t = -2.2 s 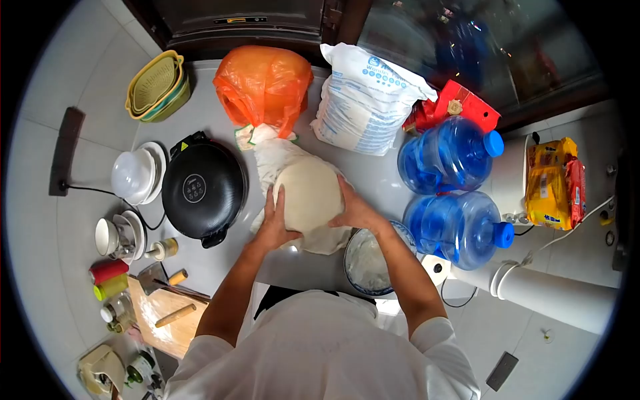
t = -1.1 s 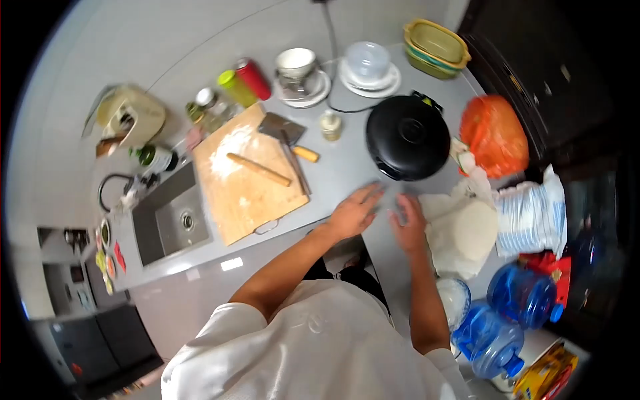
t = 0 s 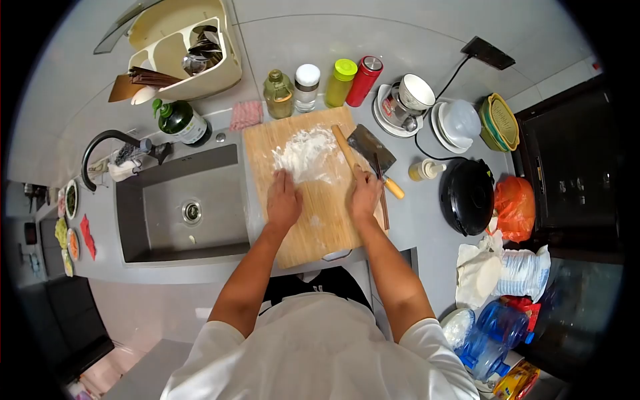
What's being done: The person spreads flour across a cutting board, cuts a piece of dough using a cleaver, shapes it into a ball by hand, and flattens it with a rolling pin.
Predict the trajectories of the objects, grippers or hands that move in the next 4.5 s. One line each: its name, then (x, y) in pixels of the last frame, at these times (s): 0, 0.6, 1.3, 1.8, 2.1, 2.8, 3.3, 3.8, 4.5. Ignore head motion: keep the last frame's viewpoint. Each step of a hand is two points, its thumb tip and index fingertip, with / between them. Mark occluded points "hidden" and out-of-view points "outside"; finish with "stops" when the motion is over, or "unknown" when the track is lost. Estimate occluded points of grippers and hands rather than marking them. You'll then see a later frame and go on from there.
left hand: (296, 191)/(288, 173) (305, 187)/(305, 170) (286, 203)/(290, 190) (298, 203)/(306, 190) (302, 217)/(309, 204) (325, 222)/(327, 215) (315, 213)/(318, 201) (292, 188)/(290, 175) (347, 191)/(353, 179)
right hand: (358, 183)/(358, 168) (333, 179)/(327, 164) (316, 214)/(312, 195) (320, 201)/(317, 189) (325, 213)/(325, 200) (351, 222)/(351, 219) (331, 195)/(331, 181) (316, 187)/(310, 177) (384, 190)/(387, 185)

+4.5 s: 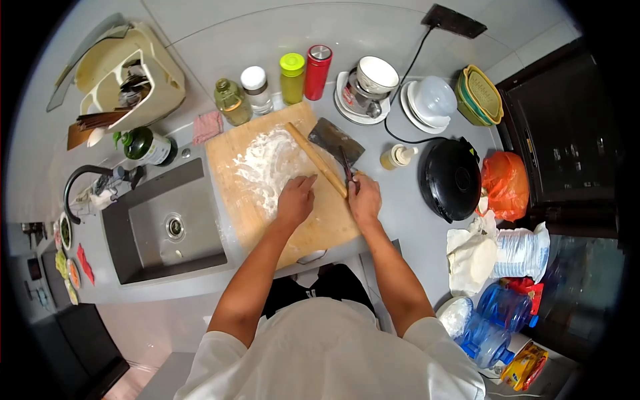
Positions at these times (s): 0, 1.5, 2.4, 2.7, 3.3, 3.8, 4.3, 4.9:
cleaver with yellow handle: (338, 146) (301, 169) (261, 176) (271, 165) (291, 170) stops
left hand: (310, 191)/(315, 178) (243, 176)/(234, 154) (228, 158)/(235, 147) (233, 157)/(239, 149) (246, 167)/(253, 163) (405, 182)/(418, 184) (523, 234)/(529, 240) (549, 234)/(552, 237)
right hand: (352, 185)/(355, 179) (311, 193)/(317, 188) (271, 204)/(279, 191) (280, 201)/(287, 187) (301, 202)/(302, 190) (430, 231)/(435, 221) (525, 278)/(528, 272) (536, 265)/(543, 261)

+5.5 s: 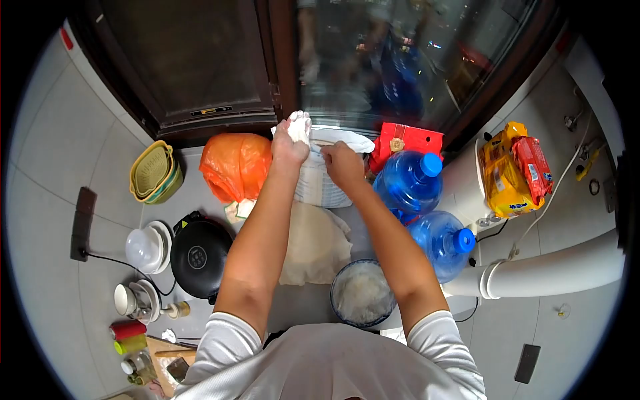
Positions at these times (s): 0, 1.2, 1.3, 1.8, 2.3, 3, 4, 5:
cleaver with yellow handle: (179, 369) (179, 369) (179, 369) (179, 369) (179, 369) (179, 369) (160, 355) (174, 359)
left hand: (284, 118)/(293, 113) (297, 138)/(304, 122) (294, 144)/(301, 130) (308, 148)/(309, 140) (281, 183)/(282, 172) (199, 386)/(193, 380) (178, 388)/(171, 385) (253, 363)/(255, 356)
right hand: (328, 158)/(323, 152) (335, 150)/(331, 145) (335, 141)/(332, 134) (328, 150)/(334, 143) (307, 178)/(301, 169) (204, 375)/(197, 375) (178, 360)/(172, 359) (272, 357)/(268, 352)

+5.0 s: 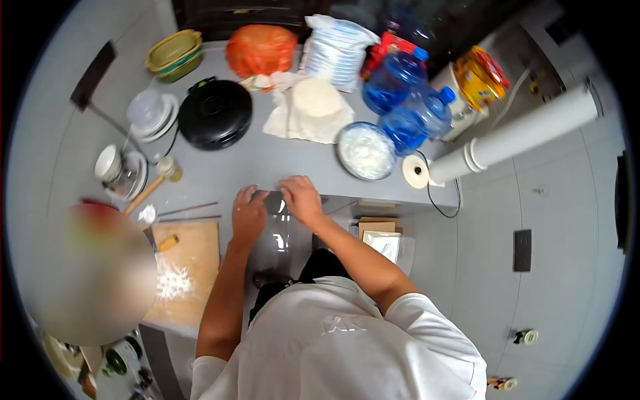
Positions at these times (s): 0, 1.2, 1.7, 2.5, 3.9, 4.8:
cleaver with yellow handle: (156, 241) (156, 241) (156, 241) (156, 241) (394, 165) (389, 162)
clear plastic cover: (366, 151) (373, 120) (364, 115) stops
left hand: (259, 205)/(265, 192) (359, 131)/(366, 120) (351, 127)/(351, 111) (201, 239)/(192, 227) (359, 164)/(363, 147) (364, 157)/(363, 144)
right hand: (285, 190)/(282, 183) (382, 136)/(377, 124) (383, 128)/(386, 118) (220, 226)/(212, 226) (399, 190)/(399, 186) (399, 180)/(394, 179)

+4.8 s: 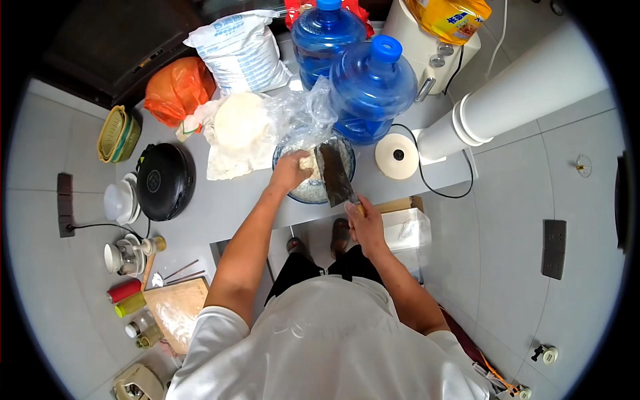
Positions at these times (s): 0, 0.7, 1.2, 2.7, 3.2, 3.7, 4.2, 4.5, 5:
cleaver with yellow handle: (336, 177) (320, 170) (321, 179) (282, 198) (205, 283) (175, 305) stops
small piece of dough: (307, 162) (296, 164) (295, 166) (245, 163) (187, 302) (200, 337) (210, 338) (207, 341) (198, 336)
large lump of dough: (314, 168) (302, 177) stops
left hand: (311, 172)/(307, 155) (298, 175)/(300, 160) (287, 177)/(290, 160) (247, 169)/(242, 151) (187, 303)/(181, 301) (200, 336)/(194, 334) (212, 348)/(205, 346) (212, 349)/(209, 349) (202, 346)/(192, 341)
right hand: (347, 205)/(348, 198) (330, 195)/(328, 195) (331, 208)/(334, 198) (299, 230)/(300, 219) (216, 297)/(217, 288) (191, 318)/(182, 316) (212, 332)/(205, 333) (192, 333)/(181, 333) (197, 328)/(190, 331)

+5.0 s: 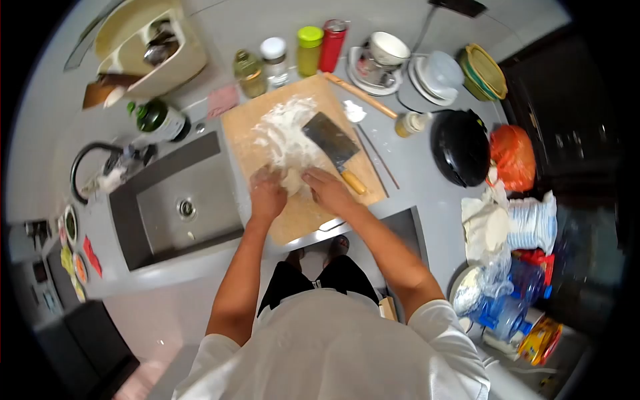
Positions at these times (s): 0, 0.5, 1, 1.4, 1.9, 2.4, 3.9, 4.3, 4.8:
clear plastic cover: (496, 273) (496, 273) (496, 273) (496, 273) (497, 272) (476, 285) (470, 290) stops
small piece of dough: (292, 181) (291, 186) (291, 186) (291, 186) (291, 186) (291, 186) (288, 182) (296, 195) (297, 189)
large lump of dough: (462, 294) (462, 294) (472, 285) (469, 293) (477, 298) (477, 298) hidden hidden hidden
left hand: (278, 188)/(281, 170) (442, 257)/(454, 252) (463, 289)/(478, 280) (462, 292)/(472, 283) (493, 279)/(505, 277) (461, 290)/(471, 285) (278, 188)/(276, 176) (285, 169)/(291, 174) (281, 166)/(285, 168)
right hand: (315, 187)/(305, 173) (458, 275)/(461, 270) (466, 286)/(474, 275) (463, 298)/(473, 289) (490, 297)/(495, 290) (470, 312)/(474, 308) (315, 213)/(316, 201) (292, 205)/(293, 186) (302, 202)/(296, 185)

